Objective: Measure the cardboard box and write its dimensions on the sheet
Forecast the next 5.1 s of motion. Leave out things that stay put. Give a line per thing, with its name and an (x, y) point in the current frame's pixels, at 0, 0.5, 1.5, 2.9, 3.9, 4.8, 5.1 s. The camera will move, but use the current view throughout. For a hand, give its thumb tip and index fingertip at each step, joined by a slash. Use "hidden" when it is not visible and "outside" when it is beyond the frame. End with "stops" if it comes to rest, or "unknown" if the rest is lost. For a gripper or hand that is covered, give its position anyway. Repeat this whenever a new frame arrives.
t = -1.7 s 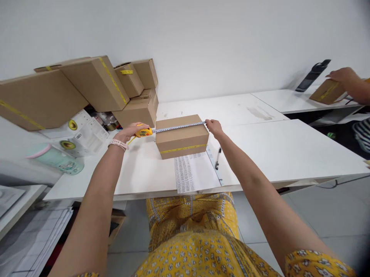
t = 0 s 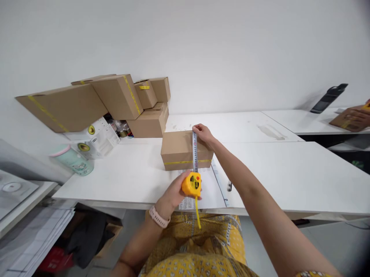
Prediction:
yellow tape measure: (193, 185) (193, 168) (161, 165) (194, 188) (182, 196) (188, 184) (182, 138)
brown cardboard box with yellow tape stripe: (186, 149) (186, 149) (186, 148) (190, 143) (189, 146) stops
black and clear pen: (230, 185) (230, 185) (230, 185) (230, 185) (230, 185) (231, 175) (230, 173)
left hand: (192, 170)/(196, 177) (192, 155)/(197, 162) (160, 156)/(159, 156) (197, 182)/(195, 180) (184, 192)/(182, 186) (195, 191)/(186, 163) (184, 143)/(186, 132)
right hand: (193, 129)/(193, 131) (193, 133)/(189, 130) (210, 139)/(206, 140) (202, 132)/(191, 126) (198, 153)/(199, 147) (227, 180)/(226, 187) (225, 174)/(233, 170)

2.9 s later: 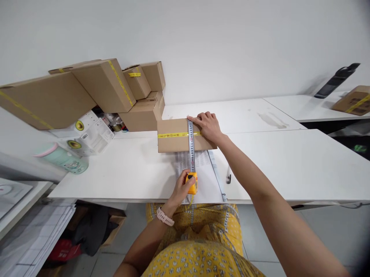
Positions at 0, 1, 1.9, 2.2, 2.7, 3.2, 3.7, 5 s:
yellow tape measure: (191, 183) (180, 191) (185, 180) (177, 131) (172, 138) stops
black and clear pen: (229, 175) (229, 175) (230, 168) (229, 165) (242, 173) (207, 172) stops
left hand: (195, 177)/(193, 174) (181, 188)/(180, 180) (193, 187)/(183, 159) (180, 137)/(182, 124) (190, 172)/(192, 163) (196, 194)/(195, 176) (191, 185)/(193, 179) (190, 185)/(192, 179)
right hand: (199, 123)/(187, 118) (196, 146)/(196, 139) (226, 172)/(225, 180) (224, 166)/(231, 161) (238, 170)/(233, 165) (203, 166)/(197, 169) (197, 171)/(201, 174) (196, 173)/(200, 176)

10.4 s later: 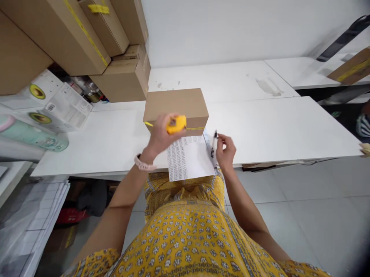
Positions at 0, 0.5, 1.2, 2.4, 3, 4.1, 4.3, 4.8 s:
yellow tape measure: (176, 124) (178, 161) (135, 105) (136, 107) (136, 107) (135, 105) (135, 103) (175, 147)
left hand: (182, 128)/(178, 116) (185, 168)/(182, 154) (134, 96)/(132, 101) (136, 95)/(134, 102) (135, 95)/(134, 101) (136, 93)/(136, 100) (136, 93)/(136, 98) (173, 139)/(177, 140)
right hand: (219, 138)/(215, 133) (192, 162)/(189, 160) (204, 101)/(206, 102) (197, 93)/(199, 98) (199, 93)/(200, 100) (197, 92)/(196, 100) (198, 93)/(198, 101) (183, 81)/(182, 89)

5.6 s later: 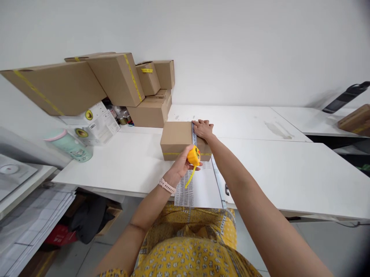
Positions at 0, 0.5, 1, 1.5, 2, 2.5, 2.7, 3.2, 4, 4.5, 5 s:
yellow tape measure: (194, 156) (180, 162) (156, 142) (183, 175) (185, 176) (180, 184) (179, 192) (179, 194) (189, 207) (177, 179) (189, 182)
brown cardboard box with yellow tape stripe: (185, 141) (185, 141) (188, 142) (188, 135) (188, 135) (187, 139) (185, 149) (190, 140) (193, 137) stops
black and clear pen: (227, 190) (227, 190) (227, 190) (227, 190) (227, 190) (227, 190) (227, 190) (227, 190) (227, 190) (228, 173) (236, 180)
left hand: (195, 145)/(197, 151) (183, 155)/(180, 152) (158, 137)/(157, 136) (185, 170)/(185, 165) (187, 172)/(186, 167) (183, 185)/(183, 173) (182, 194)/(182, 182) (182, 192)/(182, 184) (193, 219)/(183, 184) (179, 185)/(181, 173) (194, 190)/(193, 176)
right hand: (195, 126)/(193, 122) (213, 119)/(209, 116) (211, 126)/(210, 126) (209, 120)/(202, 119) (206, 124)/(195, 118) (200, 129)/(202, 122) (198, 147)/(202, 138) (201, 149)/(203, 143) (204, 184)/(205, 177) (227, 176)/(231, 172) (236, 178)/(234, 172)

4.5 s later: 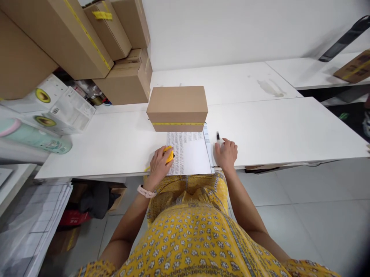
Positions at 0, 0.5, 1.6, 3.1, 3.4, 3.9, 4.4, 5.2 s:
yellow tape measure: (169, 155) (182, 156) stops
black and clear pen: (219, 140) (228, 145) (205, 134) (204, 131) stops
left hand: (172, 160)/(173, 149) (187, 162)/(185, 149) (184, 157)/(185, 147) stops
right hand: (218, 144)/(222, 139) (227, 144)/(225, 139) (197, 135)/(200, 137) (198, 136)/(202, 140) stops

